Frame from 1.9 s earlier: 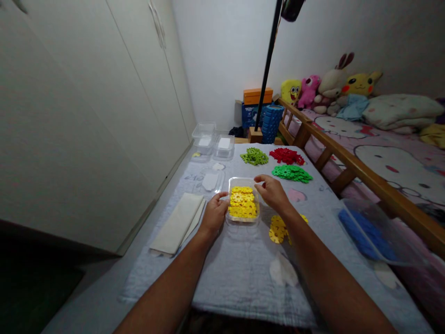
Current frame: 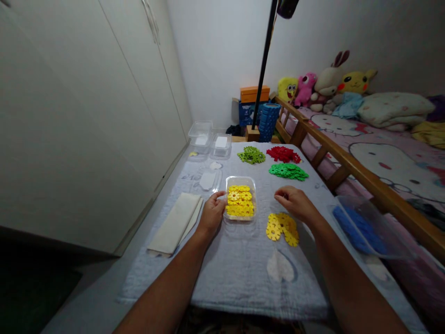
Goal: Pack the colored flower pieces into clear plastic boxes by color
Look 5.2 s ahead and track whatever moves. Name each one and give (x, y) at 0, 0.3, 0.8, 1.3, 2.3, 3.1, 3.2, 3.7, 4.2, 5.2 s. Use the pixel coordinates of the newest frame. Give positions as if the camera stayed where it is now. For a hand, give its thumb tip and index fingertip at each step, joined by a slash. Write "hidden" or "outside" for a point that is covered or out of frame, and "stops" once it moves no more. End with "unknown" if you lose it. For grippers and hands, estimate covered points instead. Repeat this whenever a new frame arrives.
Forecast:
pile of yellow flower pieces: (282, 228) (282, 228) (278, 225) (274, 210) stops
yellow flower piece: hidden hidden hidden hidden (263, 200) (247, 194) (244, 193) hidden hidden hidden
right hand: (275, 197)/(274, 200) (276, 216)/(274, 212) (269, 234)/(268, 210) (264, 212)/(266, 207) (264, 197)/(261, 196) (250, 193)/(250, 196) (249, 191)/(247, 193) (273, 196)/(273, 194) (262, 196)/(262, 195) (265, 181)/(263, 180)

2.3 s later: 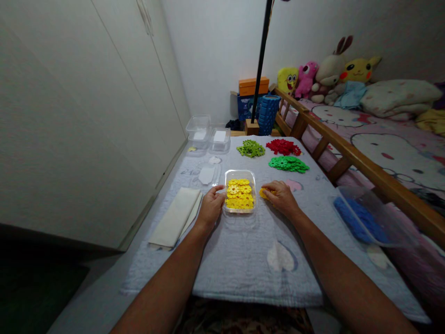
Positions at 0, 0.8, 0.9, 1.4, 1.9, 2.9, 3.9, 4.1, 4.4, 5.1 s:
yellow flower piece: (263, 193) (246, 187) (244, 186) hidden hidden hidden hidden hidden hidden hidden
yellow flower piece: hidden hidden hidden hidden hidden hidden (254, 176) (241, 174) hidden hidden
right hand: (264, 191)/(261, 190) (250, 186)/(249, 189) (248, 185)/(247, 186) (273, 189)/(273, 188) (262, 190)/(261, 188) (265, 174)/(263, 173) (256, 177)/(260, 179) (246, 176)/(245, 177) (251, 178)/(250, 178) (277, 194)/(277, 194)

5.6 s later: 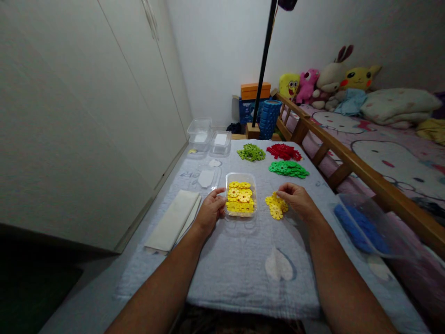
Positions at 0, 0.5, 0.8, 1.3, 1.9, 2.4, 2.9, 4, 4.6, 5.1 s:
yellow flower piece: (275, 195) (242, 186) hidden hidden hidden hidden hidden hidden hidden hidden
yellow flower piece: hidden hidden hidden hidden (270, 200) (266, 192) (242, 196) hidden hidden hidden
yellow flower piece: hidden hidden hidden hidden hidden hidden hidden (271, 201) (252, 187) hidden
right hand: (275, 193)/(280, 193) (247, 186)/(244, 188) (256, 185)/(255, 186) (274, 204)/(276, 203) (273, 210)/(273, 204) (267, 191)/(271, 193) (247, 197)/(246, 197) (273, 199)/(274, 200) (256, 188)/(257, 192) (275, 184)/(274, 188)

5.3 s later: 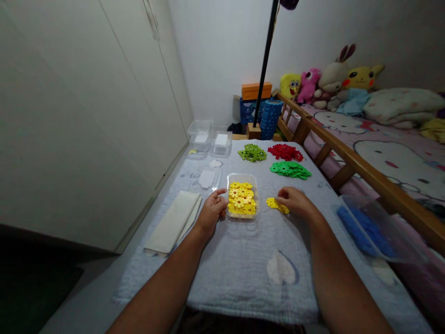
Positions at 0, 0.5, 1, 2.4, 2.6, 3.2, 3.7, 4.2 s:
yellow flower piece: hidden (276, 198) (250, 181) hidden hidden hidden hidden hidden
right hand: (276, 198)/(279, 200) (275, 194)/(277, 193) (256, 182)/(255, 183) (269, 204)/(270, 198) (270, 203)/(268, 198) (273, 194)/(275, 193) (269, 189)/(269, 191) (273, 203)/(273, 201)

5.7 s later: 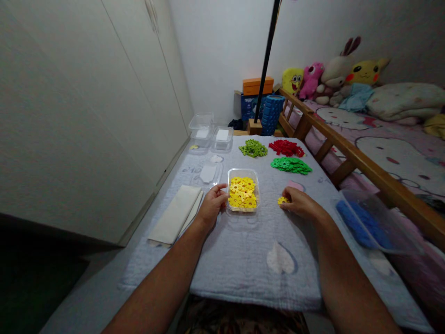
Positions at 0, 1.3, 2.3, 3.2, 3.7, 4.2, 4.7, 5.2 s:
clear lid with white label: (208, 173) (208, 173) (206, 171) (244, 186) stops
left hand: (230, 195)/(228, 187) (226, 195)/(225, 185) (209, 176)/(210, 178) (232, 194)/(227, 199) (225, 183)/(220, 183) (232, 185)/(228, 186) (232, 186)/(227, 186) (235, 197)/(227, 185)
right hand: (281, 206)/(284, 202) (267, 189)/(265, 191) (266, 190)/(264, 192) (259, 190)/(259, 181) (257, 191)/(258, 180) stops

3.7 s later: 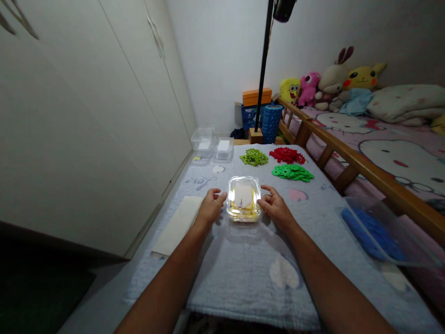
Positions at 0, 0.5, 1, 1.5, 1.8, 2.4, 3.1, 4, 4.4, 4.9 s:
clear plastic box: (244, 201) (244, 201) (244, 201) (244, 201) (244, 201) (244, 201) (243, 200) (247, 196) (250, 194) (253, 196)
clear lid with white label: (244, 196) (244, 196) (244, 197) (244, 197) (244, 197) (244, 196) (243, 196) (247, 191) (250, 190) (253, 192)
left hand: (226, 193)/(222, 193) (233, 195)/(229, 195) (233, 196)/(228, 196) (236, 207)/(229, 194) (233, 209)/(231, 197) (234, 209)/(231, 198) (235, 209)/(230, 198) (233, 203)/(230, 196) (234, 205)/(232, 197) (233, 206)/(233, 199)
right hand: (257, 200)/(259, 189) (258, 202)/(260, 188) (256, 201)/(258, 190) (257, 201)/(258, 190) (256, 200)/(258, 192) (256, 211)/(255, 195) (257, 211)/(257, 194) (248, 208)/(258, 186) (251, 212)/(256, 192) (268, 192)/(271, 197)

